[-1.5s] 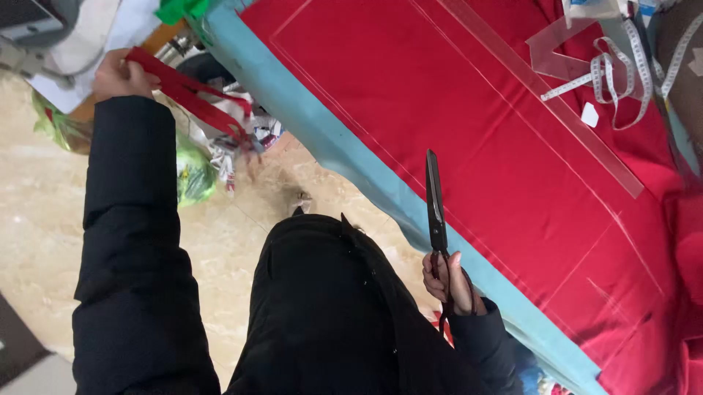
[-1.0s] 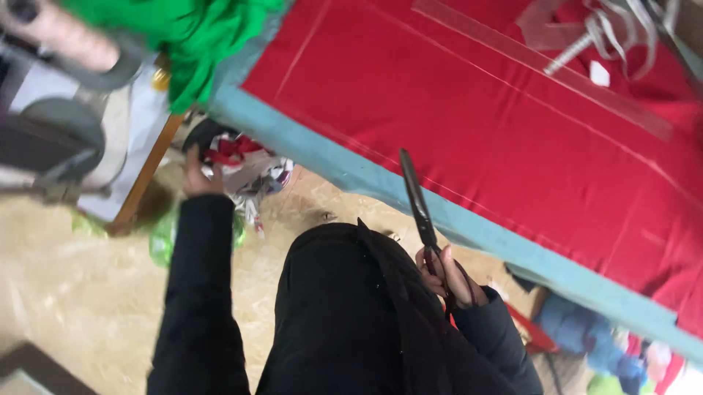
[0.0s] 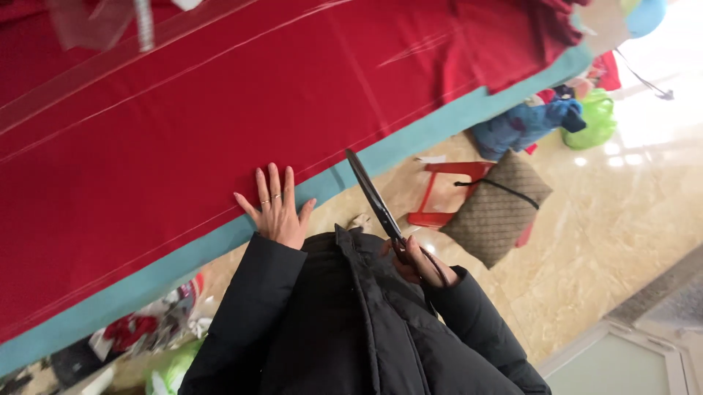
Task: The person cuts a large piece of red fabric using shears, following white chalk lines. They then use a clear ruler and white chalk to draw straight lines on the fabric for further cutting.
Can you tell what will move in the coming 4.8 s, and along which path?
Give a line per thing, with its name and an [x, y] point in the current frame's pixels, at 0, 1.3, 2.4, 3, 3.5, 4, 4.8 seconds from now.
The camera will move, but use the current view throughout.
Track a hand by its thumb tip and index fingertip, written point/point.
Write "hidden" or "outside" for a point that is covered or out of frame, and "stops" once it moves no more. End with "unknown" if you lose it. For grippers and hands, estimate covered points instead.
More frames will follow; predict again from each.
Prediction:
large black tailor's shears: [393, 228] [509, 79] outside outside outside outside outside
left hand: [314, 197]/[287, 167] [457, 49]/[442, 7] [444, 8]/outside outside outside outside outside
right hand: [410, 236]/[382, 257] [526, 87]/[493, 97] outside outside outside outside outside

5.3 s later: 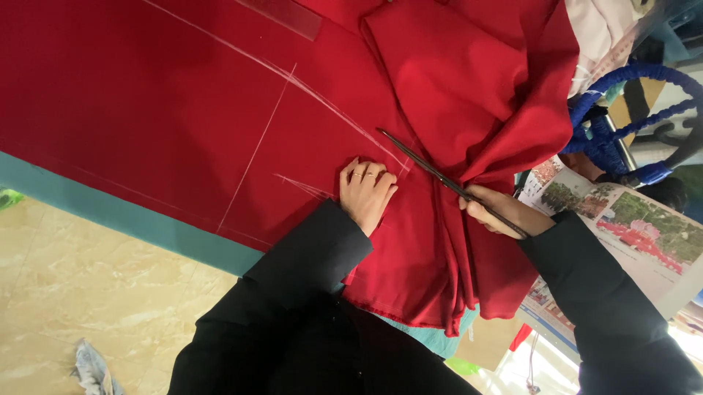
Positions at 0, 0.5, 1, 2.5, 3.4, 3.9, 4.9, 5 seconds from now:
large black tailor's shears: [453, 185] [438, 175] [421, 161] [386, 127] [372, 105] [354, 90] [316, 67] [314, 68]
left hand: [398, 183]/[392, 178] [397, 184]/[393, 179] [397, 183]/[393, 179] [397, 186]/[390, 180] [397, 186]/[391, 179] [399, 184]/[392, 179] [378, 201]/[373, 176] [348, 190]/[337, 160]
right hand: [464, 201]/[463, 212] [448, 190]/[451, 201] [430, 176]/[431, 180] [398, 138]/[403, 154] [386, 119]/[390, 130] [366, 102]/[372, 109] [329, 77]/[344, 96] [325, 78]/[341, 95]

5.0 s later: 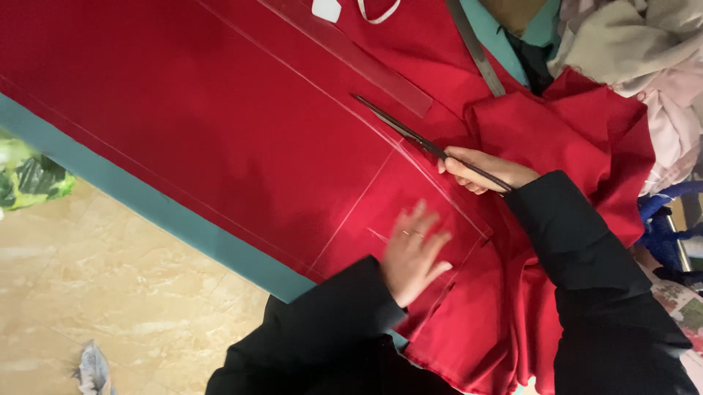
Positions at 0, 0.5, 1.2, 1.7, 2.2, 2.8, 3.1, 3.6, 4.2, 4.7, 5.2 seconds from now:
large black tailor's shears: [432, 148] [412, 134] [399, 124] [390, 120] [385, 115] [390, 119] [389, 118] [379, 115] [364, 103] [347, 88] [316, 62]
left hand: [453, 264]/[447, 235] [379, 222]/[385, 170] [381, 219]/[383, 168] [376, 228]/[382, 171] [370, 234]/[375, 172] [344, 178]/[344, 122] [348, 173]/[349, 123] [348, 178]/[352, 126] stops
right hand: [443, 159]/[450, 173] [424, 147]/[433, 159] [411, 136]/[414, 148] [400, 134]/[398, 133] [396, 127]/[392, 127] [401, 133]/[399, 129] [400, 132]/[396, 129] [388, 130]/[390, 120] [372, 117]/[372, 115] [355, 101]/[357, 107] [320, 68]/[341, 89]

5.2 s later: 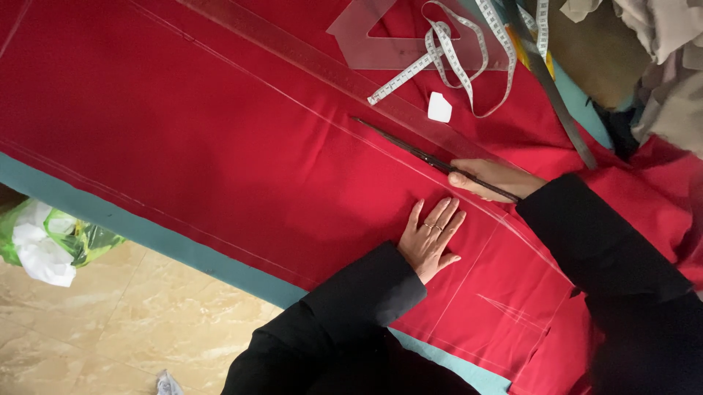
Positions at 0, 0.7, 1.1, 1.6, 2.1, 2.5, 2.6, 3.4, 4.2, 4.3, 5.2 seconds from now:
large black tailor's shears: [434, 161] [418, 150] [400, 138] [387, 130] [376, 125] [377, 125] [376, 124] [382, 122] [391, 134] [389, 133] [360, 120]
left hand: [457, 256]/[464, 212] [458, 255]/[465, 212] [458, 255]/[463, 212] [457, 255]/[463, 212] [458, 254]/[464, 212] [447, 279]/[443, 242] [437, 287]/[431, 252] [291, 240]/[250, 200] [240, 52]/outside [283, 143]/[265, 89] [319, 196]/[304, 141]
right hand: [443, 172]/[456, 183] [427, 158]/[439, 171] [410, 153]/[427, 164] [394, 141]/[410, 157] [386, 135]/[405, 152] [385, 135]/[400, 152] [382, 134]/[400, 152] [389, 137]/[404, 150] [393, 153]/[396, 146] [393, 154]/[398, 150] [375, 125]/[371, 142]

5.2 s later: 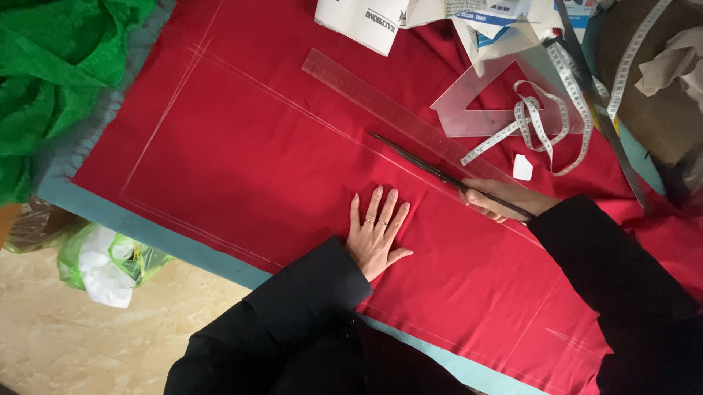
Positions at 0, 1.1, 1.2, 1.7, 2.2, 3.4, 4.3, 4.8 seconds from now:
large black tailor's shears: [450, 180] [412, 154] [413, 155] [389, 139] [362, 126] [314, 97] [291, 84] [286, 85]
right hand: [469, 188]/[458, 198] [425, 167]/[421, 162] [424, 159]/[426, 172] [399, 148]/[401, 157] [369, 129]/[378, 149] [323, 104]/[341, 129] [297, 92]/[323, 116] [288, 92]/[316, 122]

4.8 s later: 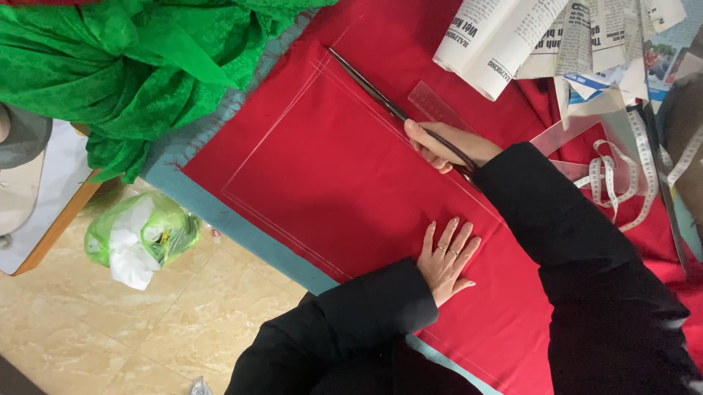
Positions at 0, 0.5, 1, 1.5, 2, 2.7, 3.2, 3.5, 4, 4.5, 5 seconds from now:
large black tailor's shears: [400, 113] [385, 104] [375, 96] [456, 170] [461, 339] outside outside [206, 383] [175, 321] [152, 248] [154, 234]
left hand: [472, 280]/[480, 238] [472, 280]/[479, 238] [473, 279]/[479, 238] [469, 279]/[462, 232] [262, 209]/[218, 180] [255, 206]/[224, 172] [249, 208]/[216, 183] [215, 168]/[205, 150] [203, 154]/[201, 140] [201, 176]/[206, 156] [204, 172]/[207, 172]
right hand: [405, 122]/[416, 151] [389, 112]/[404, 143] [378, 102]/[396, 134] [463, 193]/[445, 206] [482, 370]/[439, 355] outside outside outside [179, 342]/[169, 308] [149, 260]/[126, 255] [139, 243]/[125, 236]

